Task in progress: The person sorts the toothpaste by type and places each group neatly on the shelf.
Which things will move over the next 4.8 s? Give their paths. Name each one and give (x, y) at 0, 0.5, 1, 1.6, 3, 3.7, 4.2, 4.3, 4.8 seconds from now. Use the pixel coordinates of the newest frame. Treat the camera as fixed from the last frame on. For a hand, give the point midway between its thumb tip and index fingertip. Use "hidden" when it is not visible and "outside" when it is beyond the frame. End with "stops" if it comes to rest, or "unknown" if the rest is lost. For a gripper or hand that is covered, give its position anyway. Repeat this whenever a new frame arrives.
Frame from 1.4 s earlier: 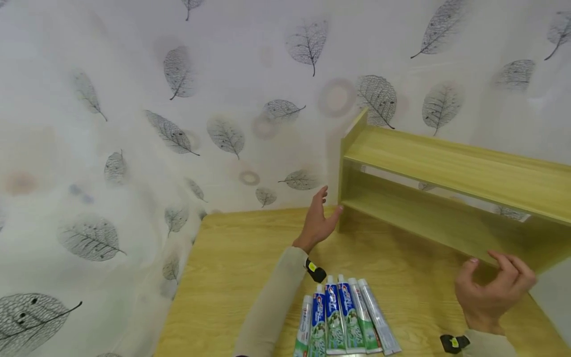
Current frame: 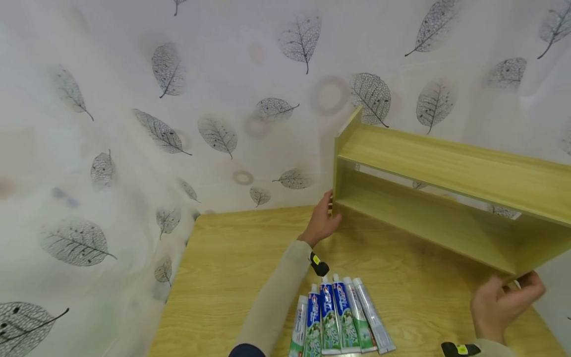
wooden two-tier shelf: (445, 196) (445, 196) (444, 195) (429, 199) (388, 197) (365, 197) (355, 198) (354, 199) (346, 199)
left hand: (339, 200) (338, 196) (337, 196) (328, 199) (292, 219) (274, 231) (270, 236) (268, 237) (263, 242)
right hand: (517, 270) (515, 274) (514, 272) (502, 265) (454, 247) (432, 241) (425, 239) (423, 238) (413, 234)

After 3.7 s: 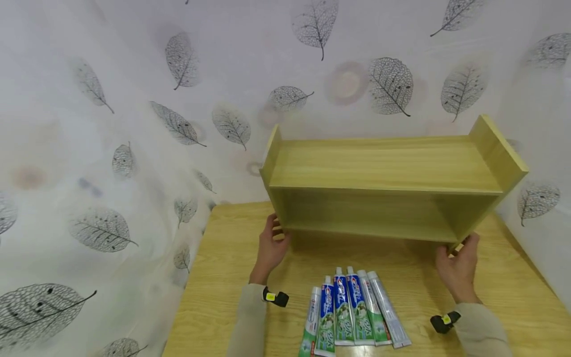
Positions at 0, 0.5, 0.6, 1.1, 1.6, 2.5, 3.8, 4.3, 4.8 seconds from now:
wooden two-tier shelf: (382, 190) (372, 191) (370, 192) (362, 192) (358, 193) (354, 194) stops
left hand: (287, 223) (283, 228) (282, 229) (277, 235) (274, 236) (271, 239) stops
right hand: (454, 238) (447, 235) (445, 234) (434, 229) (430, 227) (425, 227) (425, 231) (421, 249) (391, 279)

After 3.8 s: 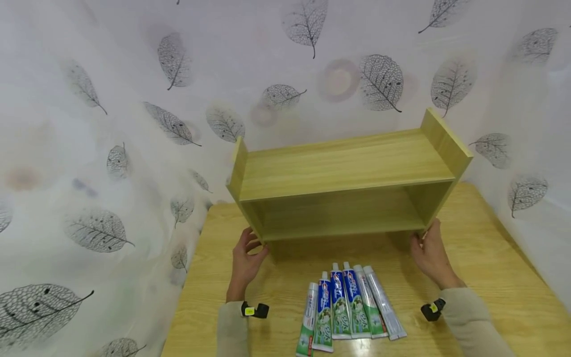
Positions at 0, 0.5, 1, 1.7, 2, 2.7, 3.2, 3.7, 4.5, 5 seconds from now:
silver and green toothpaste tube: (382, 301) (382, 301) (382, 301) (381, 301) (382, 299) (385, 299) (386, 297) (386, 286) (395, 266) (413, 242)
right hand: (418, 225) (414, 243) (386, 273) (375, 290) (377, 293) (384, 306) (385, 302) (390, 293) (396, 271) (415, 248)

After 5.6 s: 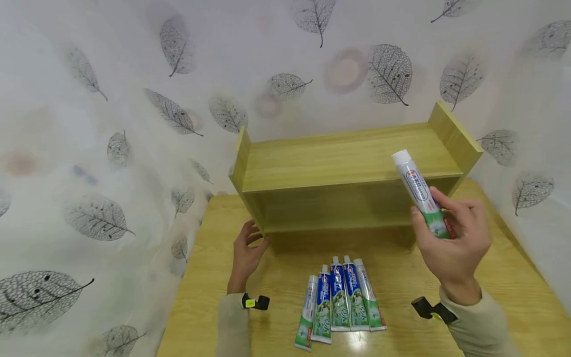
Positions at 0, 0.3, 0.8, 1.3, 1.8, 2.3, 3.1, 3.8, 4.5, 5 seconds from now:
silver and green toothpaste tube: (421, 195) (425, 170) (415, 148) (414, 146) stops
right hand: (428, 201) (430, 177) (424, 159) (417, 149) (413, 149) (413, 145) (380, 246) (359, 293) (368, 306) (369, 310)

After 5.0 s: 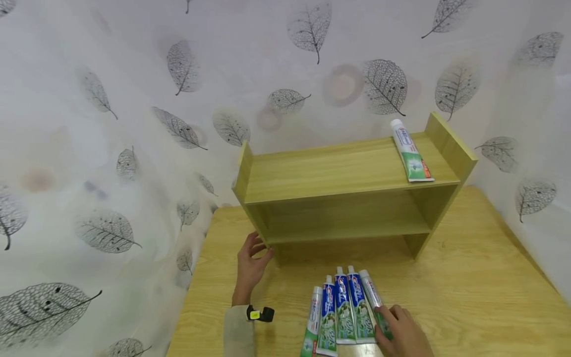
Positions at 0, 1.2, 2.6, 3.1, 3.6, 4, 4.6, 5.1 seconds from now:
silver and green toothpaste tube: (377, 304) (381, 284) (387, 219) (382, 190) (377, 172) (370, 160) stops
right hand: (375, 321) (384, 300) (393, 238) (386, 207) (377, 184) (368, 171) (364, 166) (375, 173)

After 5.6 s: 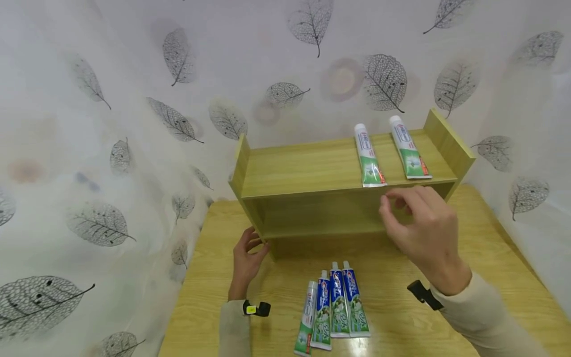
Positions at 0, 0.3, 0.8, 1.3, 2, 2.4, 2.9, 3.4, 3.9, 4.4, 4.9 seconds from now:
right hand: (388, 200) (382, 223) (367, 254) (357, 277) (351, 299) (351, 305) (351, 308) (350, 311) (351, 311) (348, 306) (306, 322)

